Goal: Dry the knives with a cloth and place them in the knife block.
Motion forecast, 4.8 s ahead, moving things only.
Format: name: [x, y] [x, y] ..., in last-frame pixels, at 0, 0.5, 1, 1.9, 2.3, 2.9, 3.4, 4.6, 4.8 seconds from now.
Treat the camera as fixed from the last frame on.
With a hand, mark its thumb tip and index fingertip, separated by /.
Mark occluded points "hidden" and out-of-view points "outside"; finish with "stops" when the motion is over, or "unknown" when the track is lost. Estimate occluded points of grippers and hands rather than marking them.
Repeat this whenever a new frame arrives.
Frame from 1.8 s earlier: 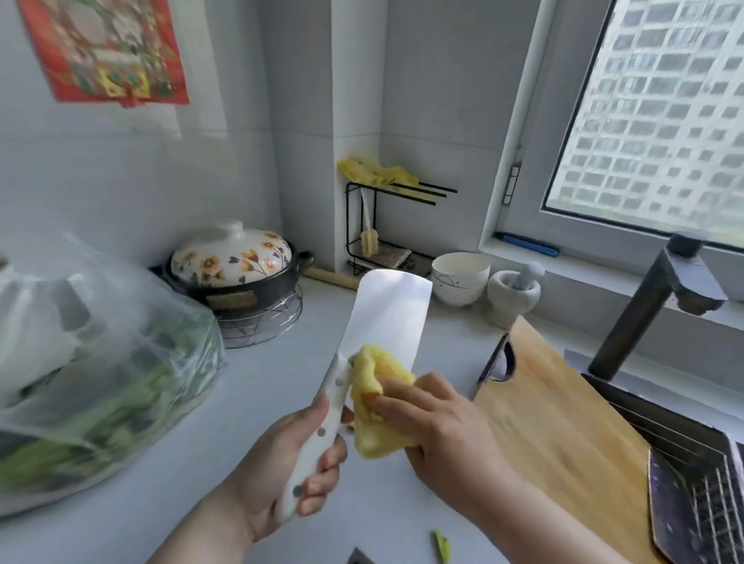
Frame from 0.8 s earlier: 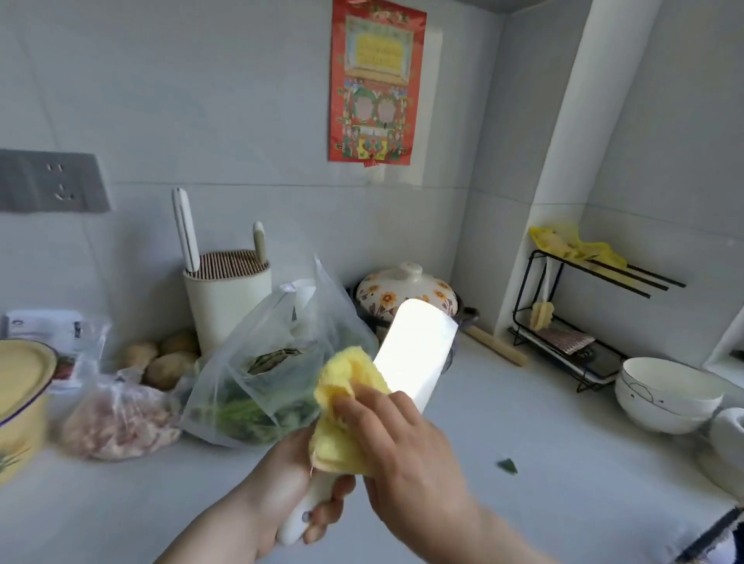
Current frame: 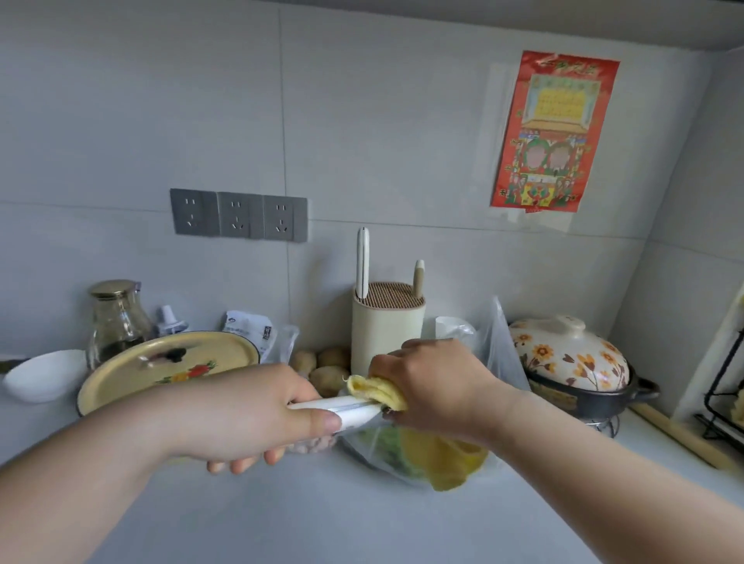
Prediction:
white-handled kitchen knife: [363, 412] [305, 273] [332, 261] [399, 218] [394, 234] [388, 249] [384, 280] hidden hidden
yellow cloth: [432, 448] [327, 339] [328, 307] [445, 342] [437, 341] [442, 351] [432, 353] hidden hidden
left hand: [346, 412]/[316, 439] [289, 184]/[269, 195] [330, 180]/[315, 196] [420, 151]/[406, 171] [415, 192]/[410, 203] [410, 215]/[390, 199] [398, 255]/[378, 228] outside unknown
right hand: [369, 391]/[354, 357] [312, 280]/[329, 270] [340, 305]/[331, 300] [442, 325]/[441, 299] [433, 330]/[427, 313] [436, 335]/[438, 328] [427, 328]/[428, 323] unknown

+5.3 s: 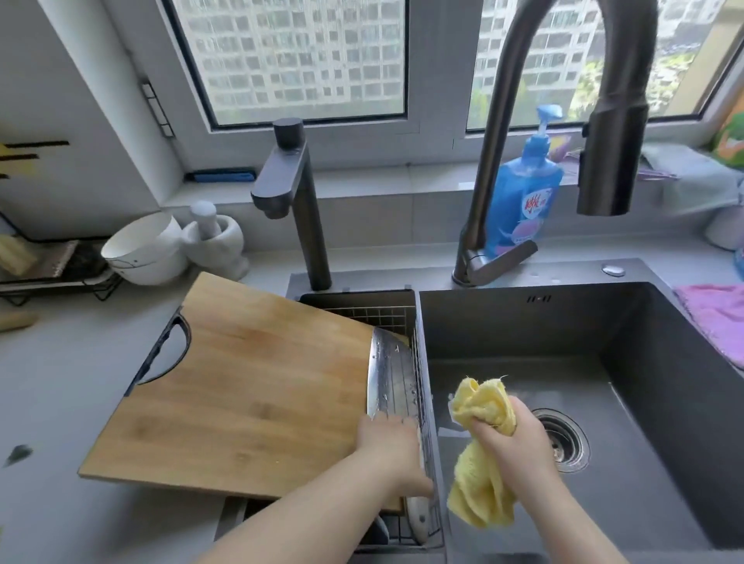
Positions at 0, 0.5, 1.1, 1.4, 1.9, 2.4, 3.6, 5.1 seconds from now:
white-handled wide cleaver: [393, 393] [392, 399] [366, 381] [356, 381] [426, 377] [424, 404] [416, 408] [428, 402]
yellow cloth: [480, 454] [486, 464] [489, 457] [492, 454] [520, 420] [494, 391] [443, 363] [493, 376]
left hand: [422, 472]/[407, 427] [426, 515]/[420, 421] [351, 447]/[346, 400] [319, 426]/[324, 393] [384, 443]/[391, 413] [392, 449]/[397, 415] [399, 448]/[398, 418] [396, 439]/[379, 424]
right hand: [468, 421]/[474, 415] [471, 425]/[478, 422] [479, 420]/[485, 416] [484, 414]/[490, 411] [508, 380]/[518, 379] [478, 354]/[489, 355] [434, 403]/[427, 386] [494, 395]/[485, 383]

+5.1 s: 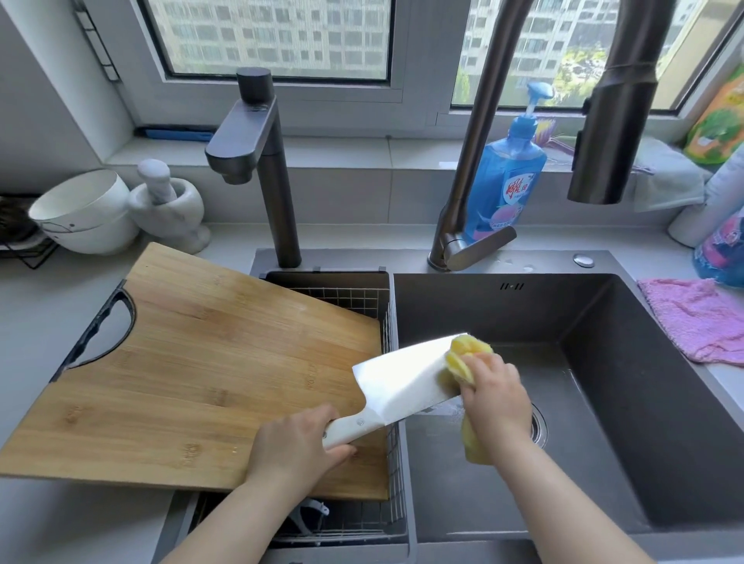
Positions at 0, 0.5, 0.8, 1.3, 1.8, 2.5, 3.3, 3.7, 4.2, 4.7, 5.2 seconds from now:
white-handled wide cleaver: [398, 387] [394, 388] [387, 392] [406, 374] [394, 383] [398, 379] [383, 418] [381, 416] [388, 409] [396, 400] [382, 402]
yellow cloth: [465, 363] [440, 346] [410, 357] [378, 420] [465, 400] [452, 374] [393, 389] [385, 384] [409, 364] [460, 370] [411, 395]
left hand: [363, 428]/[346, 412] [365, 426]/[348, 400] [353, 485]/[339, 439] [344, 427]/[339, 407] [322, 523]/[320, 441] [346, 427]/[348, 461] [345, 444]/[340, 465] [345, 438]/[337, 460] [344, 431]/[334, 458] [345, 427]/[335, 453] [344, 445]/[338, 447]
right hand: [465, 382]/[456, 370] [444, 337]/[436, 322] [395, 374]/[401, 353] [388, 458]/[364, 434] [459, 401]/[450, 364] [441, 364]/[438, 341] [393, 397]/[374, 380] [380, 395]/[365, 377] [412, 376]/[393, 357] [460, 382]/[440, 348] [421, 399]/[388, 373]

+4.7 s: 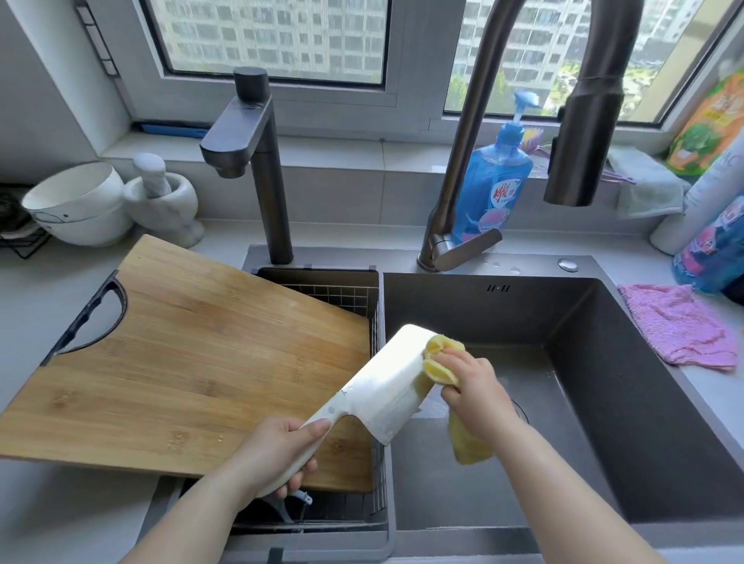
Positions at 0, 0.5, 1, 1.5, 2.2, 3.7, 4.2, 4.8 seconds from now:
white-handled wide cleaver: [380, 393] [366, 394] [385, 373] [383, 399] [420, 390] [305, 399] hidden hidden
yellow cloth: [444, 366] [394, 388] [378, 414] [421, 347] [331, 405] [341, 407] outside hidden
left hand: [329, 418]/[319, 443] [327, 436]/[322, 437] [328, 441]/[325, 438] [332, 435]/[322, 436] [334, 444]/[326, 409] [311, 411]/[319, 366] unknown
right hand: [444, 378]/[425, 345] [404, 392]/[373, 366] [407, 486]/[371, 445] [420, 348]/[412, 325] [341, 432]/[318, 404] [321, 420]/[297, 352] unknown

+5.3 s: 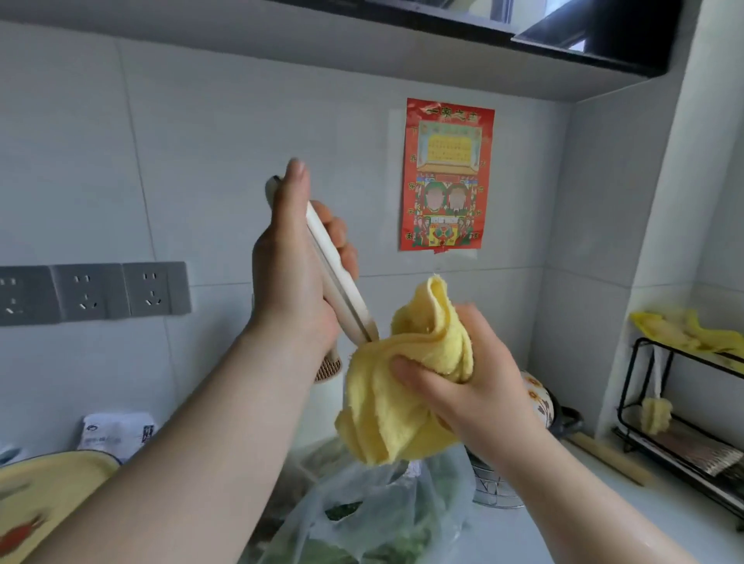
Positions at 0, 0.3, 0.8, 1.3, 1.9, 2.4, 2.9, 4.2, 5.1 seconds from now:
white-handled wide cleaver: [358, 323] [310, 248] [313, 275] [311, 286] [315, 293] [316, 296] [312, 330] hidden hidden
yellow cloth: [401, 384] [449, 380] [433, 434] [439, 437] [440, 438] [442, 441] [442, 440] outside hidden
left hand: [297, 160]/[320, 224] [234, 55]/[262, 128] [304, 166]/[295, 195] [314, 204]/[305, 224] [322, 220]/[312, 239] [319, 217]/[315, 239] [318, 270]/[315, 265] outside unknown
right hand: [386, 363]/[410, 325] [450, 317]/[452, 335] [420, 391]/[426, 385] [422, 391]/[428, 389] [421, 400]/[430, 393] [428, 410]/[436, 403] [429, 408]/[436, 401] outside unknown

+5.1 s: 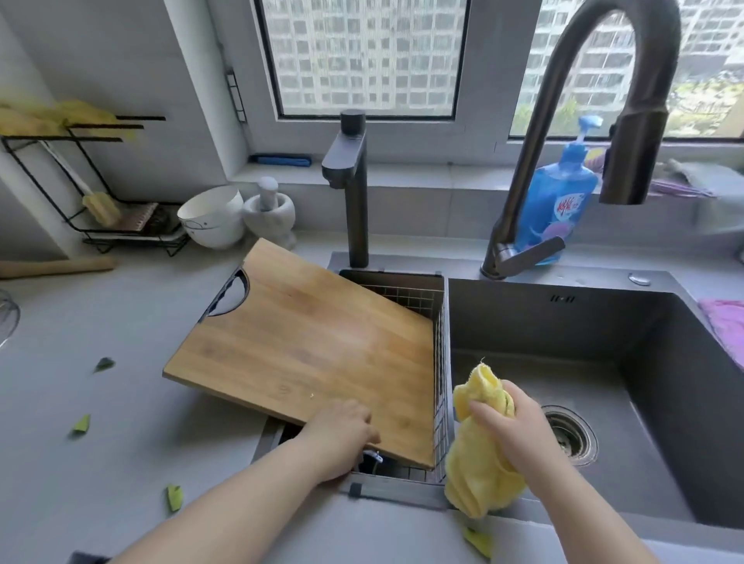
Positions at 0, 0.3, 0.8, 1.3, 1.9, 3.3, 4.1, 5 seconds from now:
yellow cloth: [479, 444] [472, 443] [484, 424] [419, 380] [385, 424] [335, 395] [387, 399] [340, 352]
light blue peeler: [371, 456] [371, 441] [372, 415] [374, 340] [359, 349] [340, 322] [311, 335] [309, 349]
left hand: [362, 435]/[380, 424] [375, 455]/[388, 450] [374, 380]/[376, 379] [343, 309]/[343, 313] [348, 318]/[351, 325] [345, 334]/[346, 318] [299, 365]/[310, 354] [301, 359]/[315, 366]
right hand: [463, 398]/[467, 399] [458, 399]/[463, 400] [471, 385]/[474, 382] [397, 351]/[413, 339] [355, 360]/[367, 354] [329, 326]/[344, 314] [388, 332]/[397, 337] [334, 360]/[321, 320]

